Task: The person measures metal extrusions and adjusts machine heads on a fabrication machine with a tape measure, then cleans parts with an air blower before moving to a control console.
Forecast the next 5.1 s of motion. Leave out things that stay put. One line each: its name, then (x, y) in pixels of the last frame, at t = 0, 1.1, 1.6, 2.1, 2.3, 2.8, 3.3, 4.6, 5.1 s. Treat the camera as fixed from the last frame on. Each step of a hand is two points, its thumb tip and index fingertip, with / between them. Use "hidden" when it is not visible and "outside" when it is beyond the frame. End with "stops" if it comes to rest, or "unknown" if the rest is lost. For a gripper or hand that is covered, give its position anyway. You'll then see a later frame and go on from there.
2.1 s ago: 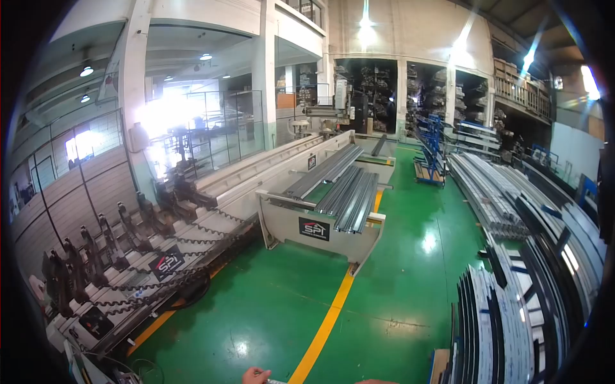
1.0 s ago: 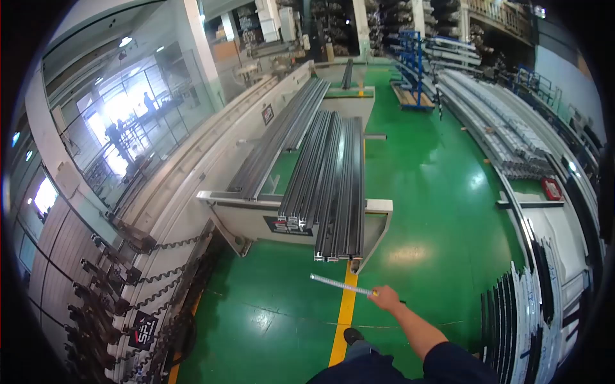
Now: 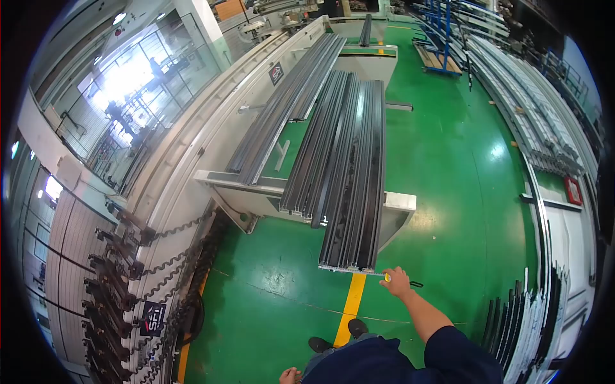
yellow tape measure: (387, 277) hidden hidden (134, 225) (129, 223) (117, 208) (114, 204) stops

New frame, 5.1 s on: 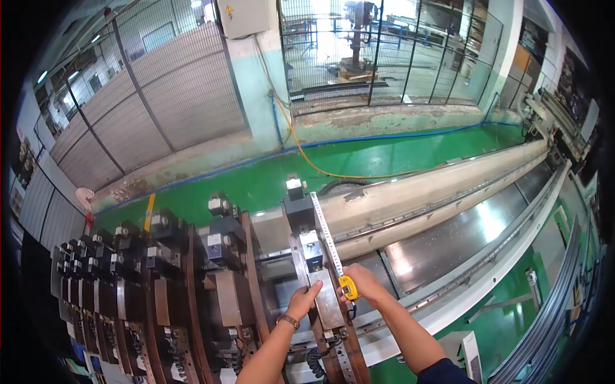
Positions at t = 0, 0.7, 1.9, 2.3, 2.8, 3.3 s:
yellow tape measure: (348, 287) (341, 276) (339, 303) (306, 338) (242, 297) (237, 279)
left hand: (318, 283)/(315, 296) (317, 283)/(314, 291) (263, 321)/(262, 312) (202, 317)/(204, 309) (220, 282)/(230, 288) (218, 280)/(229, 287)
right hand: (345, 269)/(344, 275) (337, 256)/(335, 266) (343, 283)/(335, 287) (309, 322)/(307, 310) (233, 302)/(236, 289) (225, 286)/(233, 274)

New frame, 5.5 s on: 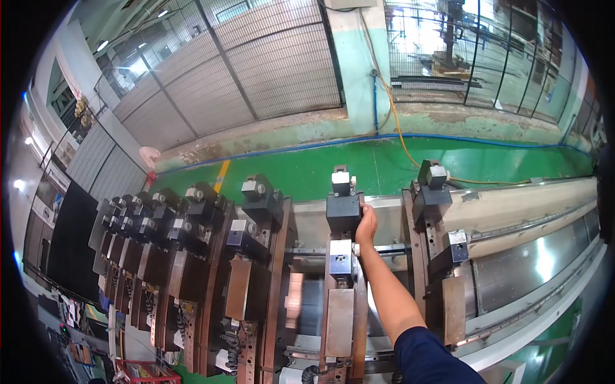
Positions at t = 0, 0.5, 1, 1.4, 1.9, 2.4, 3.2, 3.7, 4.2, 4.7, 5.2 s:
yellow tape measure: hidden hidden hidden outside (238, 380) (186, 354) (243, 324) (169, 303) (177, 302) (184, 301) (192, 300)

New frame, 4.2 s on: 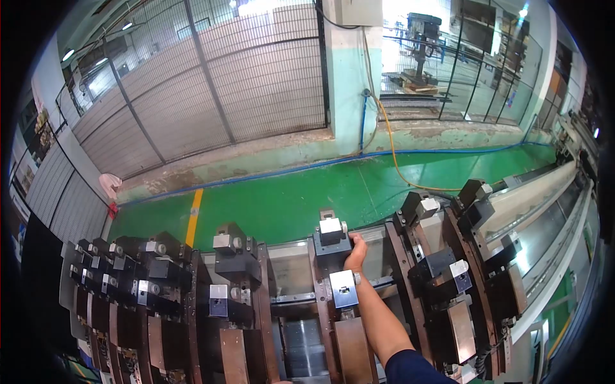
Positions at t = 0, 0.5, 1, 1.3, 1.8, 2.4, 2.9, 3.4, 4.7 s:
yellow tape measure: outside outside outside outside (312, 382) (326, 353) (330, 376) (328, 373) (335, 382)
left hand: outside/(290, 382) outside outside outside (320, 364)/(319, 360) (342, 331)/(336, 336) (348, 355)/(341, 362) (346, 352)/(339, 355) (358, 358)/(352, 361)
right hand: (357, 240)/(348, 239) (360, 246)/(349, 246) (371, 245)/(362, 241) (373, 239)/(368, 240) (365, 295)/(364, 298) (357, 324)/(361, 321) (364, 347)/(368, 343) (364, 349)/(369, 342) (376, 354)/(379, 349)

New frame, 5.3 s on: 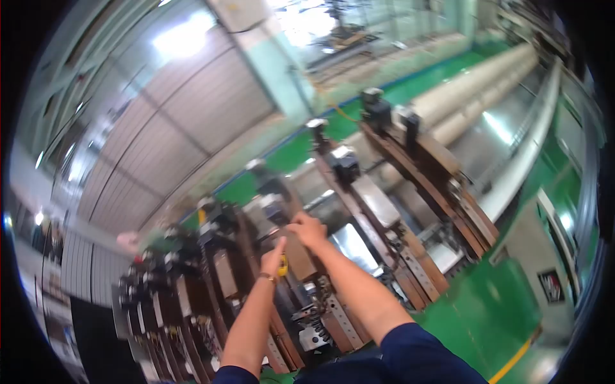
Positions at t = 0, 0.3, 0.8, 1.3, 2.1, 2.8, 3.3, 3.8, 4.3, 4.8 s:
yellow tape measure: (283, 265) (229, 287) (222, 287) (223, 283) (217, 302) (211, 248) (212, 241) (214, 253) (213, 259) (172, 333)
dark sliding clamp block: (217, 216) (217, 216) (217, 216) (217, 216) (217, 216) (217, 216) (218, 216) (223, 229) stops
left hand: (284, 240)/(286, 250) (224, 266)/(231, 270) (215, 268)/(229, 274) (219, 265)/(229, 269) (215, 283)/(227, 282) (210, 231)/(207, 228) (216, 229)/(212, 221) (217, 240)/(214, 231) (215, 247)/(210, 236) (164, 313)/(172, 315)
right hand: (289, 227)/(295, 223) (280, 230)/(282, 225) (220, 258)/(224, 249) (224, 257)/(227, 250) (225, 271)/(228, 262) (230, 212)/(228, 207) (229, 205)/(225, 207) (231, 217)/(229, 220) (233, 223)/(230, 224) (203, 274)/(201, 270)

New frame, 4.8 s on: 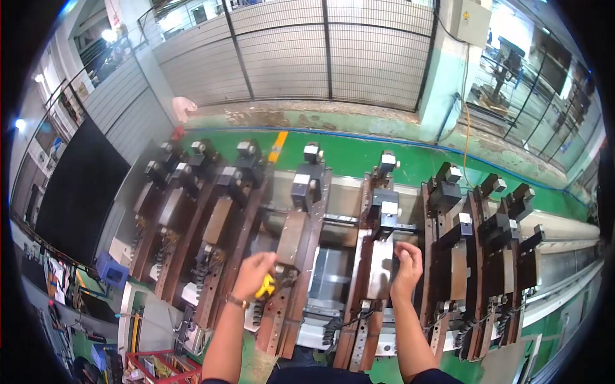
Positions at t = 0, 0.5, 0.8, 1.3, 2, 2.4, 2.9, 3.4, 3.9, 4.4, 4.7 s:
yellow tape measure: (265, 286) (268, 245) (270, 244) (267, 251) (190, 224) (201, 223) (200, 235) (186, 241) (197, 244) (168, 234) (147, 213)
left hand: (275, 256)/(279, 261) (286, 226)/(286, 236) (286, 226)/(289, 235) (287, 239)/(285, 244) (201, 203)/(205, 201) (211, 208)/(218, 216) (211, 222)/(216, 230) (197, 227)/(205, 228) (208, 228)/(217, 235) (176, 215)/(185, 222) (154, 197)/(159, 201)
right hand: (403, 251)/(400, 245) (307, 228)/(311, 223) (302, 220)/(307, 213) (303, 229)/(305, 225) (251, 215)/(254, 206) (225, 205)/(231, 199) (223, 218)/(227, 213) (218, 231)/(225, 222) (216, 242)/(219, 236) (205, 231)/(207, 224) (173, 204)/(177, 198)

